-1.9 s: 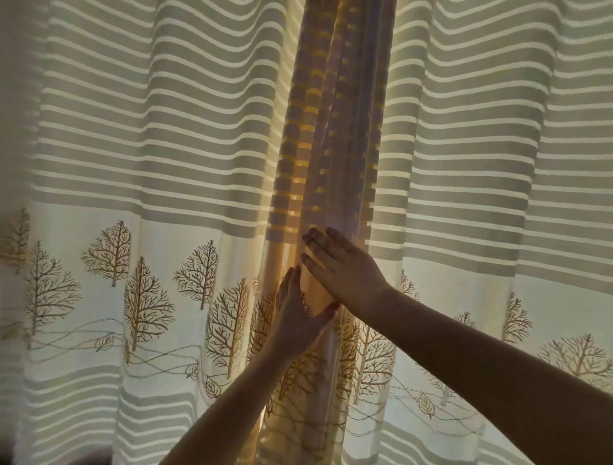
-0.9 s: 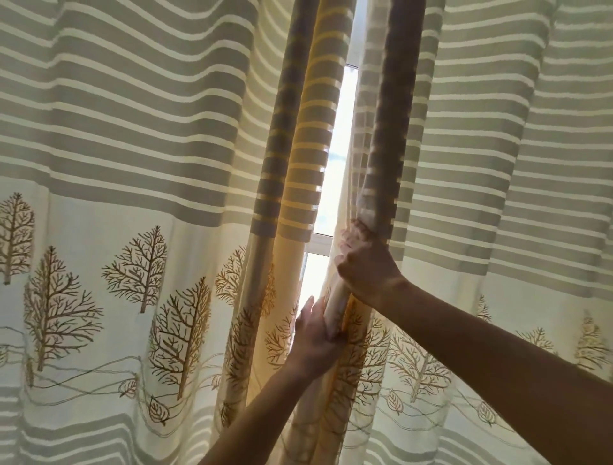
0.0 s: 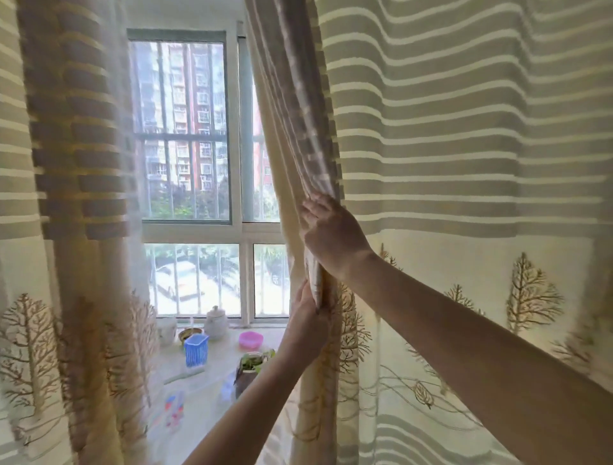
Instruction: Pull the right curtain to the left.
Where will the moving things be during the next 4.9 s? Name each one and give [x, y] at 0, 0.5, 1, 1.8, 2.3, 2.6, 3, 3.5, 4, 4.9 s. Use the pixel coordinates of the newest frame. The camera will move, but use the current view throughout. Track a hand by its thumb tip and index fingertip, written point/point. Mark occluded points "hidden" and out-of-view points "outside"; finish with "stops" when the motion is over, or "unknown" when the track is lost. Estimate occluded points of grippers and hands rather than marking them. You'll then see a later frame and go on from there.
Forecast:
striped curtain with tree pattern: [455, 216] [482, 216] [518, 218] outside outside outside outside outside outside outside
left hand: [323, 299]/[327, 271] [380, 280]/[389, 258] [426, 270]/[431, 248] [504, 285]/[507, 261] [564, 303]/[569, 279] [605, 302]/[602, 281] outside outside outside outside
right hand: [325, 247]/[314, 227] [370, 222]/[363, 211] [406, 219]/[399, 207] [490, 218]/[479, 216] [565, 227]/[551, 222] [600, 225]/[583, 222] outside outside outside outside

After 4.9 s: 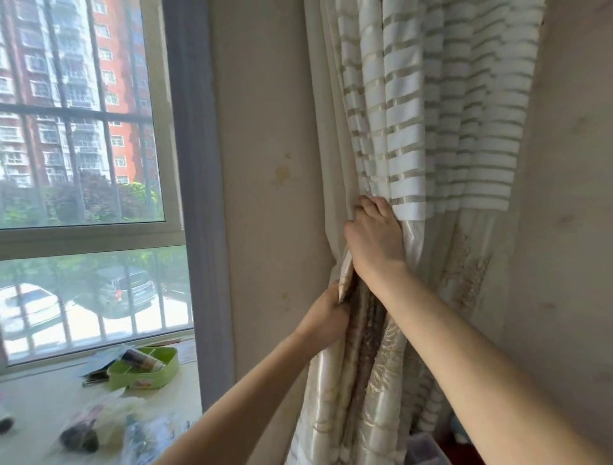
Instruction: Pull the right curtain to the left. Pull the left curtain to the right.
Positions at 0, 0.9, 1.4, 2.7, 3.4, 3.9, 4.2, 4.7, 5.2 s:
striped curtain with tree pattern: [417, 211] [324, 207] [324, 207] hidden hidden hidden hidden hidden hidden
left hand: [340, 312]/[366, 299] [102, 276]/[114, 240] outside unknown
right hand: [354, 227]/[351, 224] [114, 292]/[151, 235] outside unknown

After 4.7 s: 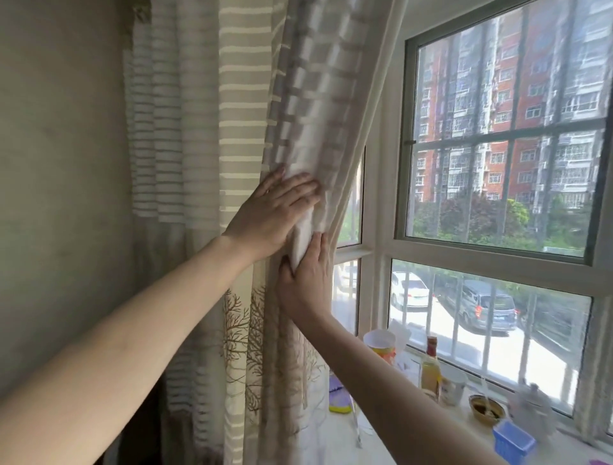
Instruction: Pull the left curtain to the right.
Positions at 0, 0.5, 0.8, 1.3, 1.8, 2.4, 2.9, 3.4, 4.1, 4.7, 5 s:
striped curtain with tree pattern: [230, 211] [202, 205] [180, 198] [172, 197] [190, 203] [174, 200] [172, 200] [169, 200] [145, 197] [134, 194] [134, 200]
left hand: [291, 207]/[314, 194] [262, 203]/[281, 192] [233, 204]/[256, 193] [222, 198]/[240, 188] [216, 199]/[232, 186] [199, 197]/[214, 182] [195, 197]/[207, 185] [190, 196]/[200, 185] [171, 198]/[179, 187] [146, 199]/[158, 190] [141, 201]/[154, 191]
right hand: [286, 256]/[321, 230] [257, 247]/[286, 222] [234, 245]/[261, 222] [219, 235]/[245, 214] [211, 233]/[235, 212] [195, 227]/[217, 210] [191, 225]/[209, 209] [186, 224]/[202, 207] [166, 221]/[180, 207] [148, 220]/[160, 213] [146, 224]/[158, 219]

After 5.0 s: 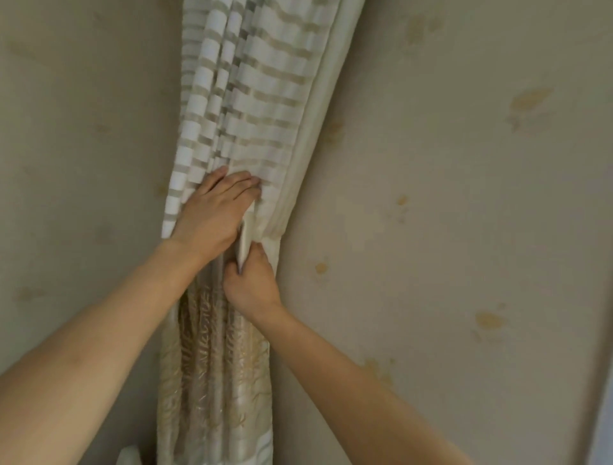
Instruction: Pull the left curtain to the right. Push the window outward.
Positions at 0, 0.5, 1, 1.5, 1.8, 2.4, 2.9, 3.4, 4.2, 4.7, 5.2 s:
striped curtain with tree pattern: [230, 211] [272, 238] [366, 263] hidden hidden hidden hidden hidden hidden hidden hidden
left hand: [234, 212]/[254, 191] [289, 240]/[319, 215] [380, 284]/[432, 252] unknown
right hand: [233, 265]/[250, 250] [301, 299]/[319, 281] [402, 330]/[421, 300] outside unknown

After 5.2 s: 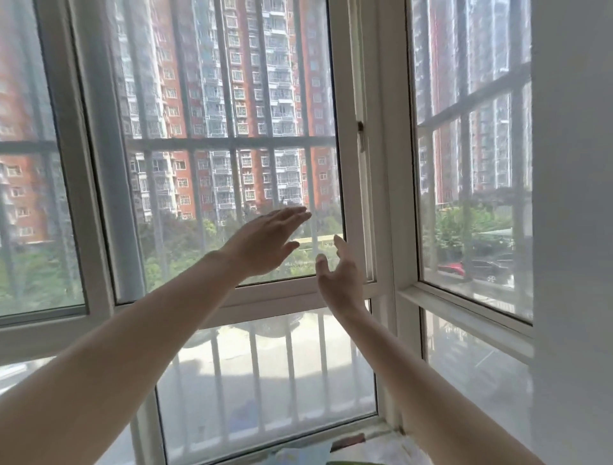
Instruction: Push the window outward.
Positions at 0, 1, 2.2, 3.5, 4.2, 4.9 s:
white-framed sliding window pane: [230, 142] [230, 142] [244, 146] [210, 148] [194, 150] [175, 149]
left hand: [298, 240]/[309, 207] [334, 237]/[352, 220] [347, 235]/[366, 227] [310, 241]/[326, 233] [289, 240]/[306, 234] [257, 243]/[274, 238]
right hand: [321, 255]/[336, 236] [354, 250]/[364, 243] [348, 246]/[359, 244] [308, 252]/[322, 252] [287, 254]/[301, 254] [256, 259]/[272, 259]

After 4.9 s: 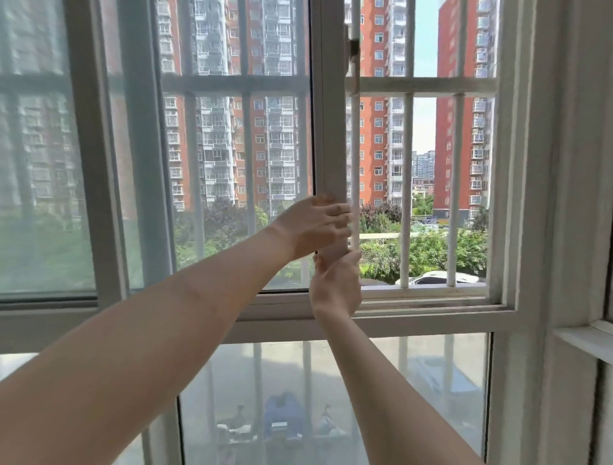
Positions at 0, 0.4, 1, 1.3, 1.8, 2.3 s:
white-framed sliding window pane: [225, 96] [192, 99] [149, 108] [130, 111] [126, 124] [124, 133]
left hand: [328, 231]/[354, 224] [306, 229]/[332, 224] [264, 228]/[290, 225] [242, 230]/[268, 225] [216, 228]/[245, 227] [180, 229]/[211, 228]
right hand: [323, 254]/[346, 257] [300, 254]/[322, 258] [262, 255]/[286, 259] [241, 256]/[266, 258] [214, 255]/[241, 257] [179, 256]/[212, 255]

